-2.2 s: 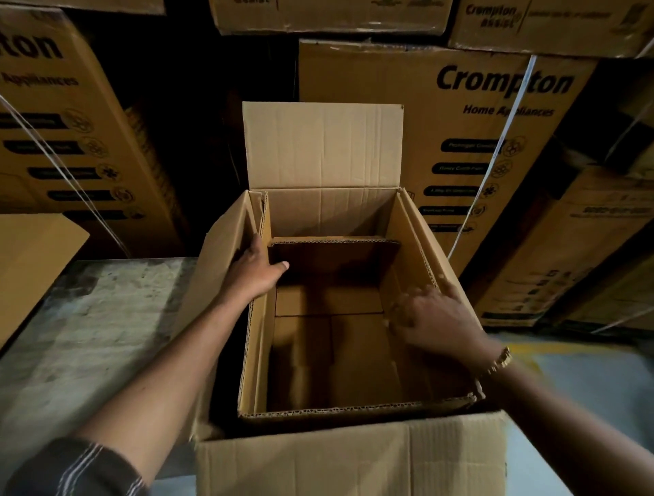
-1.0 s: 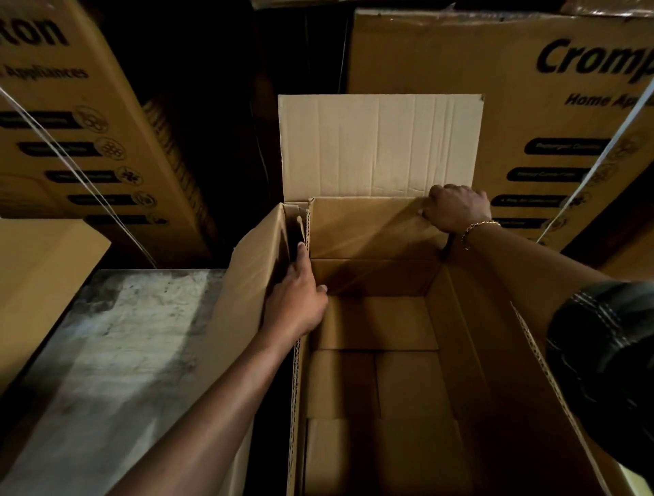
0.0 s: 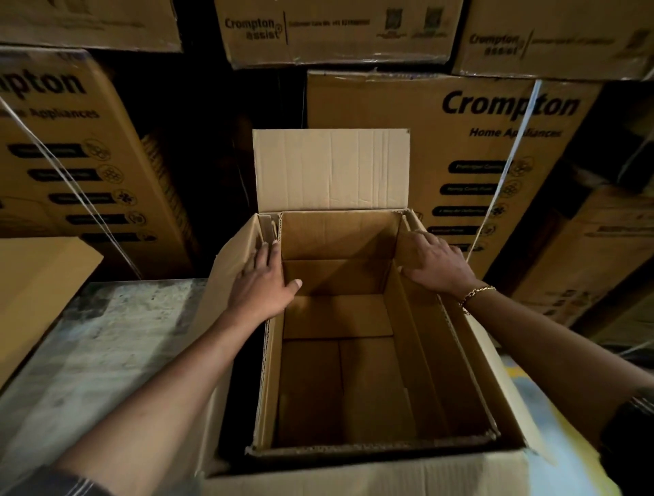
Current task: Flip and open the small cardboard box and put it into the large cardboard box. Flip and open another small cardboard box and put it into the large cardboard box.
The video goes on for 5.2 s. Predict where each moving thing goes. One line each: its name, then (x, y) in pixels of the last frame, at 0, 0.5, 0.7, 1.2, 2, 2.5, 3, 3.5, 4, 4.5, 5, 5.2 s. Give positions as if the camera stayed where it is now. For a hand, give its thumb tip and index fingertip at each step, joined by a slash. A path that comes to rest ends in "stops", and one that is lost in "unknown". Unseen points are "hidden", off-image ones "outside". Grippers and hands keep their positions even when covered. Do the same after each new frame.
open plain brown cardboard box: (353, 332) (381, 305) stops
left hand: (301, 275)/(274, 235) (242, 283)/(215, 234) (129, 285)/(91, 227) outside outside outside outside outside outside outside outside outside
right hand: (399, 268)/(410, 232) (365, 285)/(388, 229) (273, 271)/(296, 205) outside outside outside outside outside outside outside outside outside

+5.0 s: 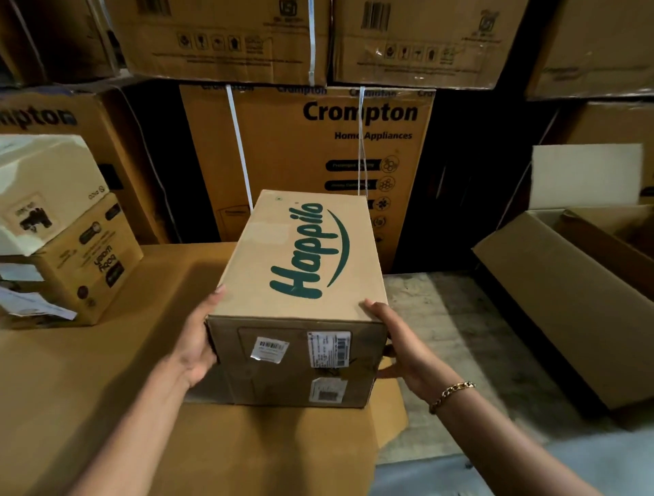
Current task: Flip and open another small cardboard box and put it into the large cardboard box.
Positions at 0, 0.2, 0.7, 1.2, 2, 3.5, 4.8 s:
Happilo cardboard box: (301, 291) (335, 289) (422, 315) (482, 327) (465, 328) outside outside
left hand: (228, 289)/(247, 298) (282, 293)/(288, 294) (511, 300)/(475, 265) outside/(632, 355) (460, 322)/(425, 317) outside outside
right hand: (368, 304)/(361, 312) (415, 297)/(405, 305) (538, 351)/(516, 368) (557, 357)/(530, 369) (525, 327)/(540, 322) outside outside

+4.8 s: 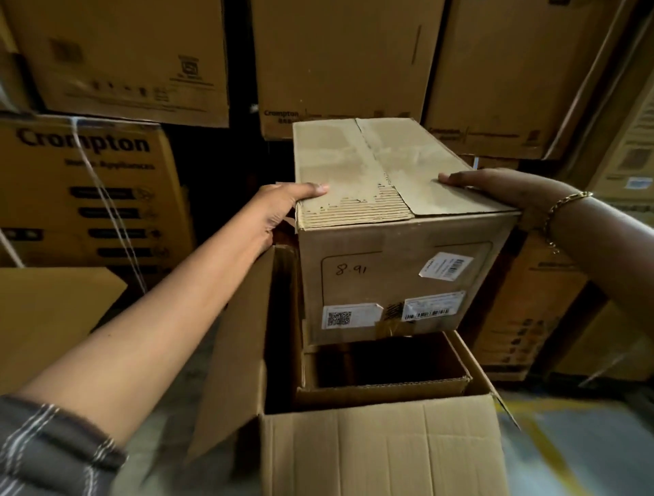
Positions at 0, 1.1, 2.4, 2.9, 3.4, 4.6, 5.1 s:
Happilo cardboard box: (388, 230) (390, 269) (362, 322) (363, 318) (367, 319) (374, 307) (370, 338)
left hand: (329, 192)/(322, 200) (330, 230)/(318, 239) (355, 385)/(324, 337) (303, 333)/(296, 291) (290, 359)/(273, 334) (320, 315)/(311, 317) (367, 371)/(336, 382)
right hand: (437, 180)/(450, 204) (438, 220)/(447, 238) (368, 366)/(391, 334) (378, 359)/(371, 338) (438, 312)/(430, 297) (435, 310)/(435, 319) (408, 372)/(412, 373)

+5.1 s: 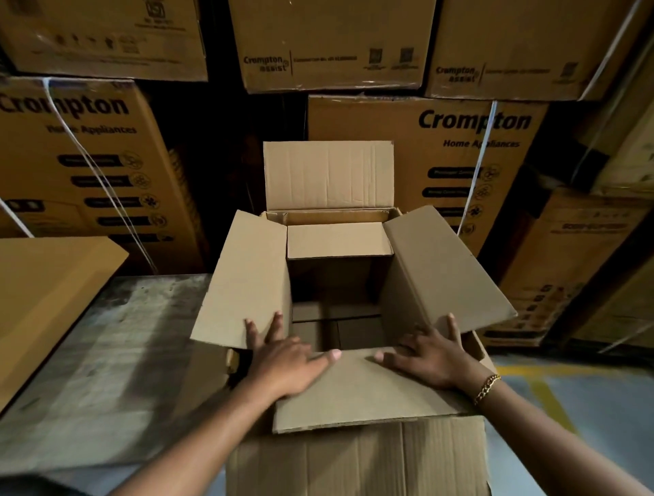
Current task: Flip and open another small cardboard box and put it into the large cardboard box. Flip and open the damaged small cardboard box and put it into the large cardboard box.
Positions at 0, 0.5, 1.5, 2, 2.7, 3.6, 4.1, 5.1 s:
Happilo cardboard box: (345, 312) (340, 304) (337, 285) (338, 287) (339, 286) (351, 295) outside outside
left hand: (337, 348)/(312, 355) (321, 336)/(292, 349) (304, 204)/(283, 179) (304, 227)/(291, 191) (304, 229)/(292, 198) (279, 302)/(251, 267) (188, 303)/(160, 246) outside
right hand: (379, 351)/(393, 348) (370, 337)/(396, 359) (361, 219)/(368, 190) (358, 226)/(367, 197) (366, 232)/(374, 204) (427, 287)/(438, 251) (339, 250)/(354, 204) outside

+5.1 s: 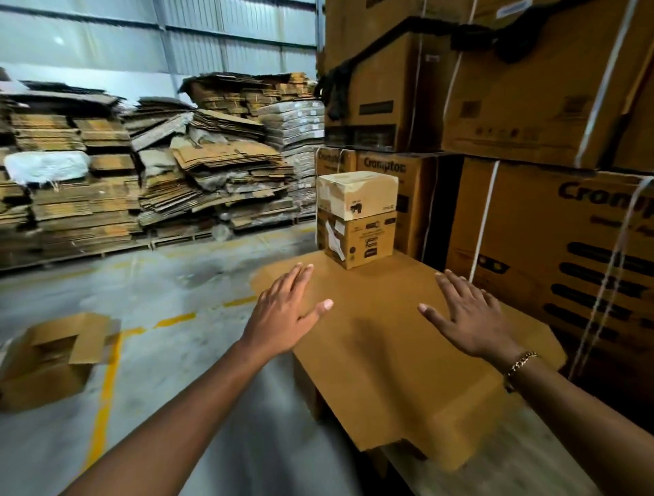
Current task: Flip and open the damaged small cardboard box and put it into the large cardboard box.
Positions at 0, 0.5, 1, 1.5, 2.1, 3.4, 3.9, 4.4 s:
damaged small whitish cardboard box: (357, 194) (357, 194) (357, 194) (358, 201) (368, 209) (387, 301) (382, 296) (416, 315)
left hand: (329, 301)/(309, 262) (295, 225)/(286, 209) (295, 197)/(295, 191) (313, 176)/(312, 174) (322, 173)/(328, 185) (344, 253)/(361, 242) (343, 237)/(348, 252) (362, 264)/(380, 264)
right hand: (425, 302)/(438, 270) (360, 229)/(376, 216) (338, 202)/(358, 203) (347, 185)/(362, 193) (346, 179)/(353, 197) (346, 296)/(340, 297) (348, 246)/(361, 264) (395, 308)/(398, 311)

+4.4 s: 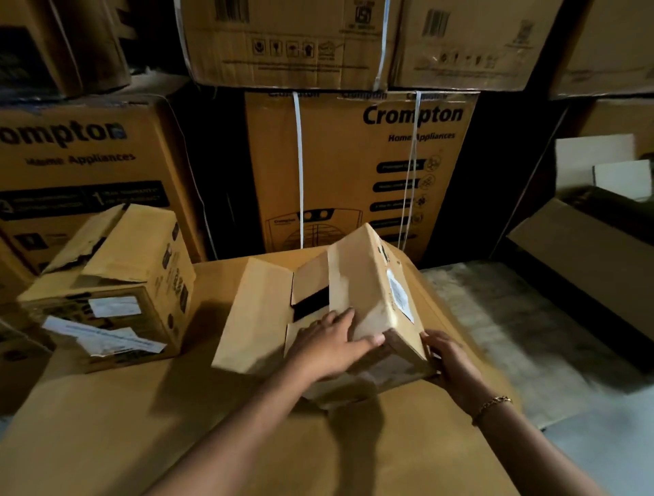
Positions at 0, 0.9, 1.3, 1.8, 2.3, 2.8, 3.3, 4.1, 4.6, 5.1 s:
damaged small whitish cardboard box: (347, 317) (371, 335) (383, 327) (524, 262) outside outside outside (640, 273) (624, 277) (636, 276)
left hand: (382, 332)/(352, 304) (377, 319)/(340, 334) (374, 327)/(348, 330) (549, 283)/(513, 282) outside outside outside outside outside outside
right hand: (423, 337)/(415, 335) (430, 330)/(433, 330) (441, 327)/(447, 322) (642, 292)/(644, 275) outside outside outside outside outside outside

